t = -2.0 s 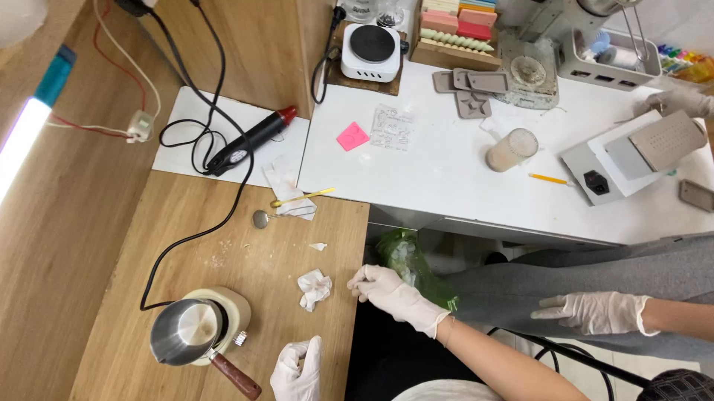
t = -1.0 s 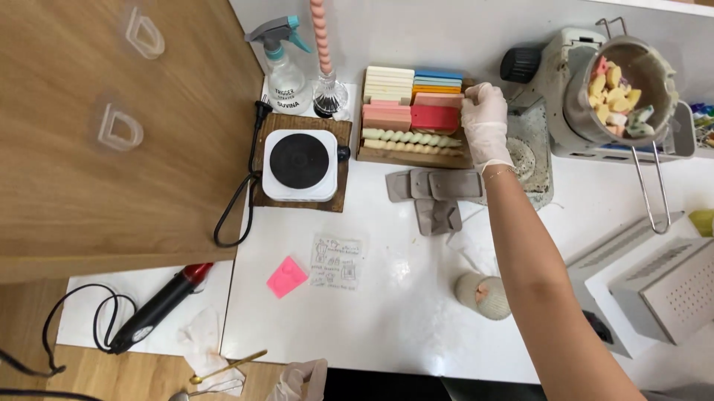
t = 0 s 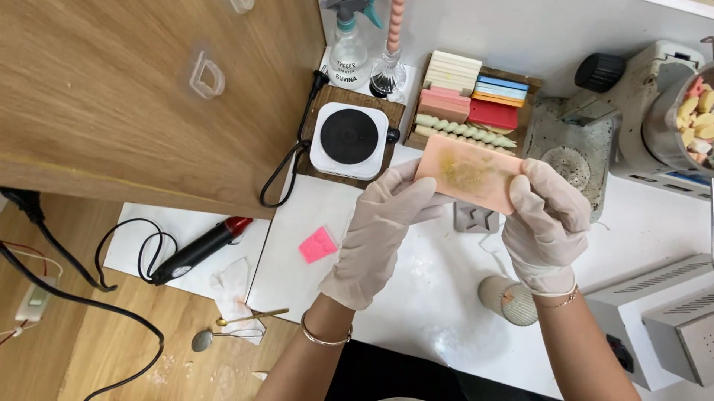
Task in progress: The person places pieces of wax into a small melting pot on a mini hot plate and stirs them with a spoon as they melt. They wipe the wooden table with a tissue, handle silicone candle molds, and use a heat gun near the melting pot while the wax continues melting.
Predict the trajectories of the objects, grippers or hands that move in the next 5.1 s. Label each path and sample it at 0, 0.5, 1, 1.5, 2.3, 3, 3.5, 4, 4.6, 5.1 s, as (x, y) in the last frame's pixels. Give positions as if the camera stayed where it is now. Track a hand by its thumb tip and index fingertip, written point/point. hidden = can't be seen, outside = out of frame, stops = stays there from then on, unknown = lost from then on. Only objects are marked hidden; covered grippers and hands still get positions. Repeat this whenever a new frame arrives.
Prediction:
peach-pink wax slab: (470, 174) (441, 232) (392, 314) outside outside outside outside outside outside outside
left hand: (429, 181)/(442, 159) (413, 249)/(416, 232) (371, 326)/(377, 309) outside outside outside outside outside outside outside
right hand: (515, 182)/(512, 181) (488, 237)/(462, 222) (416, 305)/(409, 296) outside outside outside outside outside outside outside

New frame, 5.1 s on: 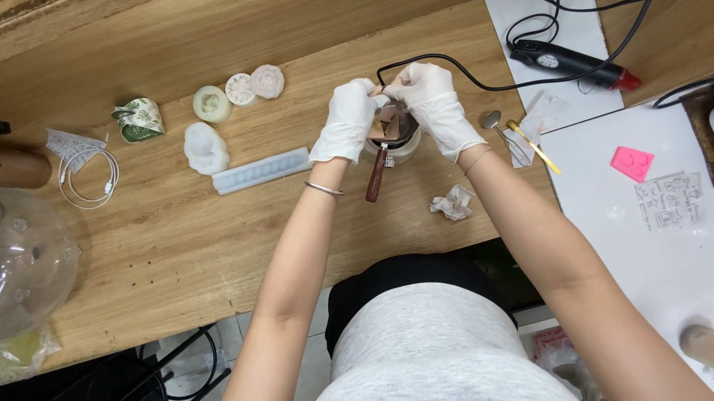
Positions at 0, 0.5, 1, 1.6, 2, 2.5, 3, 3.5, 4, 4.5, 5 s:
peach-pink wax slab: (386, 97) (392, 108) (397, 90) (416, 87) (402, 81) (399, 87) (406, 105) (397, 126) (395, 86) (388, 133) (388, 133)
left hand: (387, 99)/(374, 96) (390, 78)/(393, 77) (393, 91)/(390, 92) (399, 107)/(384, 80) (400, 87)/(401, 79) (398, 89)/(395, 90) (395, 109)/(396, 107) (392, 98)/(396, 89) (398, 83)/(393, 73) (383, 101)/(380, 81) (331, 209)/(342, 210)
right hand: (387, 89)/(394, 92) (397, 92)/(393, 91) (399, 90)/(403, 84) (408, 91)/(412, 81) (392, 79)/(398, 78) (401, 83)/(404, 85) (403, 102)/(407, 105) (443, 97)/(439, 103) (399, 79)/(401, 87) (395, 96)/(401, 79) (519, 189)/(520, 187)

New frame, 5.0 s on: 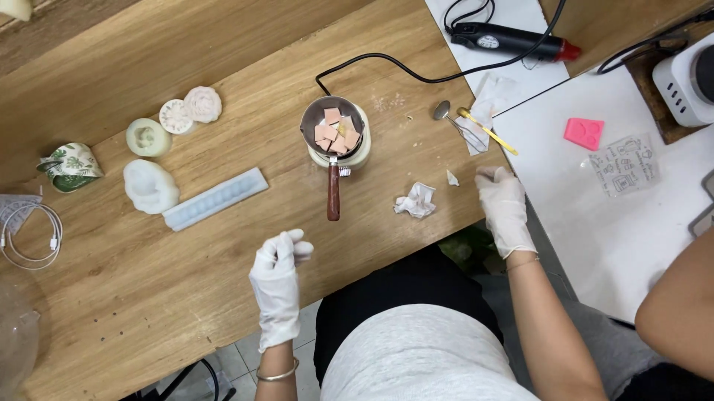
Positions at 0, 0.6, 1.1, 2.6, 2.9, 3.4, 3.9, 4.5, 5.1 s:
crumpled white tissue: (415, 200) (423, 195) (367, 208) stops
small gold spoon: (488, 130) (488, 130) (499, 123) (440, 125) (443, 103) (416, 111) (422, 101) (375, 127) (430, 120)
left hand: (285, 237)/(298, 235) (399, 240)/(396, 235) (413, 239)/(407, 218) (430, 138)/(403, 108) (421, 122)/(391, 85) (419, 126)/(383, 96) (420, 125)/(377, 86) (328, 157)/(319, 128) (412, 149)/(389, 110)
right hand: (479, 176)/(480, 172) (417, 198)/(424, 191) (519, 135)/(527, 130) (440, 138)/(436, 150) (445, 117)/(448, 122) (428, 127)/(421, 128) (436, 124)/(429, 138) (398, 147)/(398, 140) (437, 131)/(437, 132)

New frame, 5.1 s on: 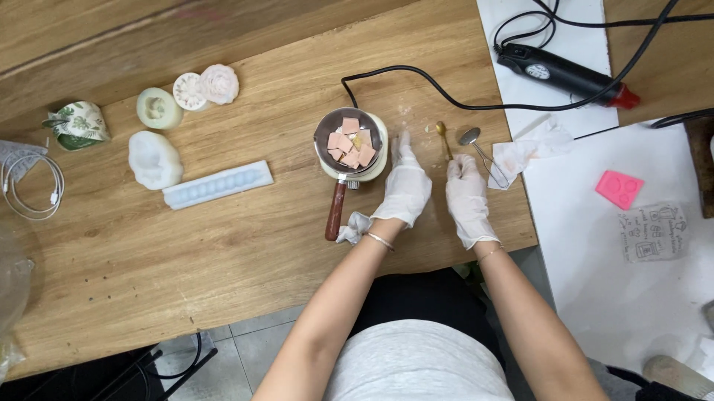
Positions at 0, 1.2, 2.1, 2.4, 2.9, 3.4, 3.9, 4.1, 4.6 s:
small gold spoon: (447, 148) (394, 150) (427, 118) (432, 110) (432, 121) (438, 107) (431, 112) (436, 129) (440, 139)
left hand: (422, 177)/(405, 131) (355, 178)/(342, 147) (430, 211)/(425, 190) (420, 216)/(420, 199) (382, 187)/(396, 174) (401, 196)/(413, 188) (403, 203)/(414, 201) (407, 203)/(412, 192) (421, 178)/(409, 152)
right hand: (453, 161)/(454, 160) (411, 171)/(412, 150) (445, 114)/(444, 111) (453, 106)/(453, 105) (449, 121)/(447, 118) (454, 113)/(451, 111) (449, 115)/(448, 112) (451, 130)/(451, 126) (457, 146)/(458, 143)

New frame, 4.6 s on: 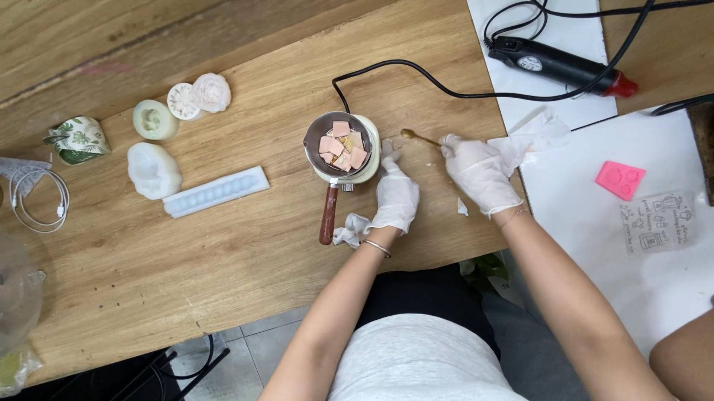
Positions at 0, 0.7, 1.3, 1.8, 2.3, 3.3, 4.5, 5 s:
small gold spoon: (427, 140) (418, 163) (371, 187) (439, 170) (414, 162) (373, 181) (429, 152) (454, 176)
left hand: (410, 179)/(397, 153) (412, 184)/(403, 152) (325, 213)/(312, 184) (390, 238)/(377, 203) (404, 191)/(397, 172) (320, 200)/(312, 178) (371, 246)/(367, 225) (397, 215)/(385, 178)
right hand: (444, 147)/(445, 143) (431, 180)/(426, 177) (394, 204)/(391, 193) (448, 188)/(443, 187) (429, 173)/(429, 167) (390, 198)/(390, 183) (452, 155)/(449, 152) (468, 193)/(471, 188)

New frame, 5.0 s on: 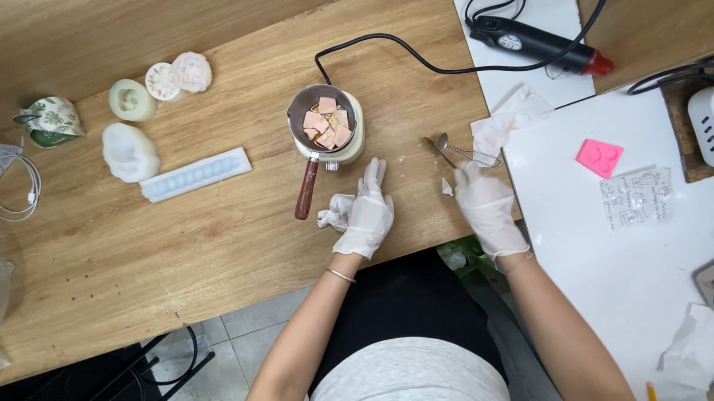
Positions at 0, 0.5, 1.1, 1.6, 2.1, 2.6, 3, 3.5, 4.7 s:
small gold spoon: (442, 156) (410, 176) (373, 148) (393, 147) (467, 186) (437, 186) (373, 145) (448, 175) (423, 180)
left hand: (387, 198)/(373, 160) (396, 190)/(380, 151) (365, 171)/(325, 118) (328, 185)/(287, 146) (425, 208)/(413, 165) (433, 206)/(419, 162) (373, 181)/(346, 122) (360, 208)/(348, 174) (407, 210)/(387, 166)
right hand: (456, 173)/(460, 167) (423, 189)/(428, 185) (388, 178)/(381, 177) (400, 181)/(401, 168) (475, 203)/(469, 205) (439, 201)/(436, 204) (389, 179)/(384, 176) (452, 198)/(451, 195) (428, 198)/(430, 199)

